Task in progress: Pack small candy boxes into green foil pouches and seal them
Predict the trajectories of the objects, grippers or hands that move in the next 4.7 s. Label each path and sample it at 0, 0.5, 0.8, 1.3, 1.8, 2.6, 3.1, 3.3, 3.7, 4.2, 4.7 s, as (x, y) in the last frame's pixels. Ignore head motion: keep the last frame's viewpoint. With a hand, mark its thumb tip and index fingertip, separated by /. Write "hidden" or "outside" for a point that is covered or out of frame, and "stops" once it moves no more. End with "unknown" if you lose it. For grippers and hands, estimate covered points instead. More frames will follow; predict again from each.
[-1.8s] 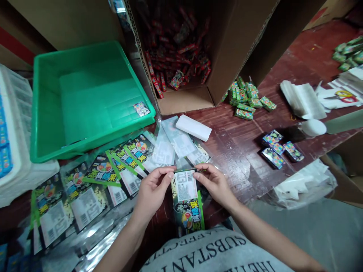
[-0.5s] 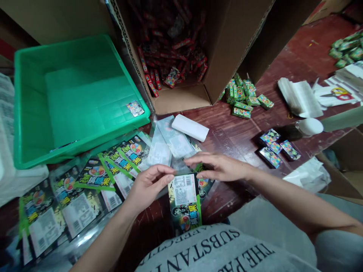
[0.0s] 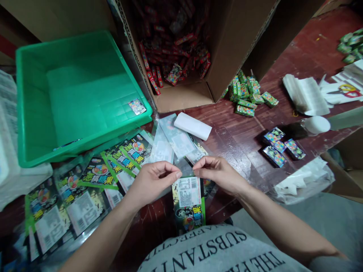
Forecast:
white sticker backing sheet: (193, 127) (193, 127) (191, 131) (189, 138) (193, 144) (194, 140) stops
left hand: (181, 176)/(180, 178) (181, 177)/(179, 180) (181, 168)/(182, 171) (185, 140)/(187, 134) (185, 134)/(183, 138) (185, 144)/(174, 131) (181, 175)/(178, 173) (183, 178)/(182, 176) (179, 192)/(183, 186) (181, 192)/(183, 189) (182, 187)/(186, 184)
right hand: (192, 175)/(194, 174) (200, 161)/(198, 163) (200, 133)/(204, 125) (201, 135)/(200, 121) (194, 131)/(197, 133) (210, 131)/(209, 107) (196, 173)/(195, 136) (196, 176)/(204, 137) (202, 190)/(218, 155) (204, 198)/(215, 186) (194, 190)/(189, 144)

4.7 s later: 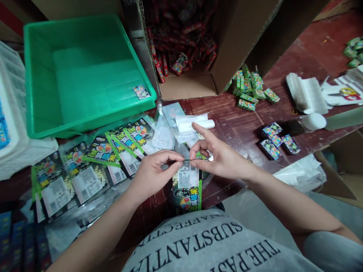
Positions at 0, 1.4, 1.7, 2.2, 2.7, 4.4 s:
green foil pouch: (187, 187) (198, 176) (198, 191) (198, 190) (198, 195) (199, 200)
left hand: (182, 163)/(185, 161) (196, 182)/(190, 168) (202, 194)/(198, 168) (204, 169)/(200, 166) (215, 173)/(213, 170) unknown
right hand: (193, 164)/(192, 123) (223, 162)/(244, 135) (214, 180)/(220, 145) (226, 172)/(239, 147) (229, 173)/(234, 144) (224, 187)/(222, 187)

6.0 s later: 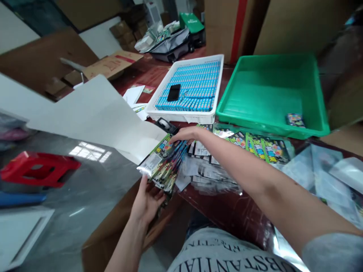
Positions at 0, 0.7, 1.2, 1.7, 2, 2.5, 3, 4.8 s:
green foil pouch: (157, 157) (209, 207) (232, 192) (237, 196) (243, 198) (231, 204) (130, 133) hidden
stack of filled green pouches: (172, 169) (221, 241) (239, 230) (242, 230) (245, 236) (229, 231) (124, 164) (140, 160)
white display box with open lid: (108, 125) (108, 125) (108, 125) (108, 125) (108, 125) (108, 125) (116, 140) hidden
left hand: (147, 176)/(155, 176) (190, 212)/(198, 208) (206, 222)/(206, 205) (218, 237)/(204, 179) (219, 239)/(209, 182) (225, 251)/(213, 195) (142, 167)/(129, 159) unknown
right hand: (169, 145)/(175, 145) (231, 216)/(214, 189) (242, 213)/(233, 199) (250, 218)/(235, 195) (306, 238)/(299, 198) (247, 248)/(224, 197) (163, 173)/(133, 130) (144, 169)/(143, 167)

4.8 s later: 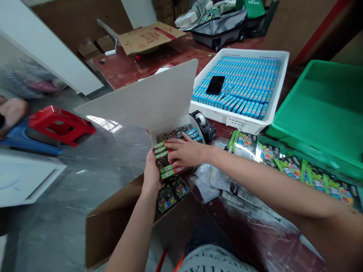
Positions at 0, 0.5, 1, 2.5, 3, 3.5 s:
stack of filled green pouches: (176, 153) (175, 151) (192, 149) (191, 148) (191, 148) hidden
white display box with open lid: hidden (161, 121) (158, 124) (146, 108) stops
green foil pouch: (244, 145) (244, 145) (244, 145) (244, 145) (245, 146) (358, 260)
right hand: (174, 163)/(172, 160) (189, 172)/(184, 148) (197, 159)/(194, 142) (261, 191)/(253, 190) (327, 236)/(318, 222) outside

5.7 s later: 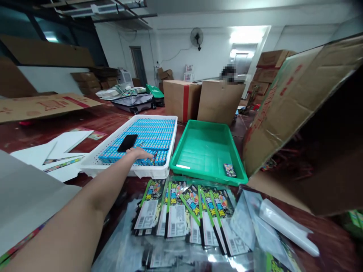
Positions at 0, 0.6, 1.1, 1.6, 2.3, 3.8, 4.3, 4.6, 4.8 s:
bunch of blue candy boxes: (146, 159) (227, 210) outside outside (346, 255) (310, 212) stops
purple candy box: hidden hidden hidden hidden (329, 268) outside stops

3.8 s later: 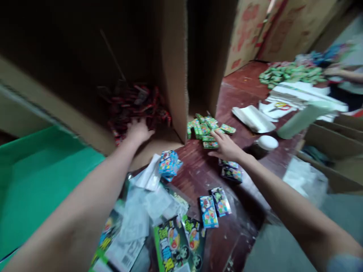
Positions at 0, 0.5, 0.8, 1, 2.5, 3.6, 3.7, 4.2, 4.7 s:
green foil pouch: (172, 248) (172, 248) (172, 248) (172, 248) (172, 248) (194, 251) (196, 248) (196, 247) (199, 245)
blue candy box: (208, 212) (208, 212) (208, 212) (208, 212) (208, 212) (218, 235) (220, 228) hidden hidden
purple candy box: (221, 202) (221, 202) (221, 202) (221, 202) (221, 202) (231, 219) (232, 221) (222, 236) (214, 232)
red candy box: hidden (170, 129) (245, 199) (247, 201) (250, 207) hidden hidden (236, 240) (229, 234)
green candy box: (209, 139) (211, 135) (232, 131) (247, 162) (257, 197) (237, 205) (237, 206) (238, 213) (238, 220)
green candy box: (210, 145) (212, 141) (222, 154) (222, 158) stops
left hand: (162, 130)/(154, 121) (175, 129)/(162, 116) (244, 190)/(238, 180) (247, 194)/(241, 182) (195, 260)/(217, 215) outside/(192, 245) outside/(194, 242) outside/(194, 240) outside/(196, 239)
right hand: (209, 155)/(209, 134) (211, 147)/(210, 137) (228, 142)/(227, 136) (258, 161)/(252, 154) (265, 231)/(251, 189) (231, 269)/(203, 235) (242, 269)/(209, 221) (242, 260)/(218, 236) (253, 268)/(215, 219)

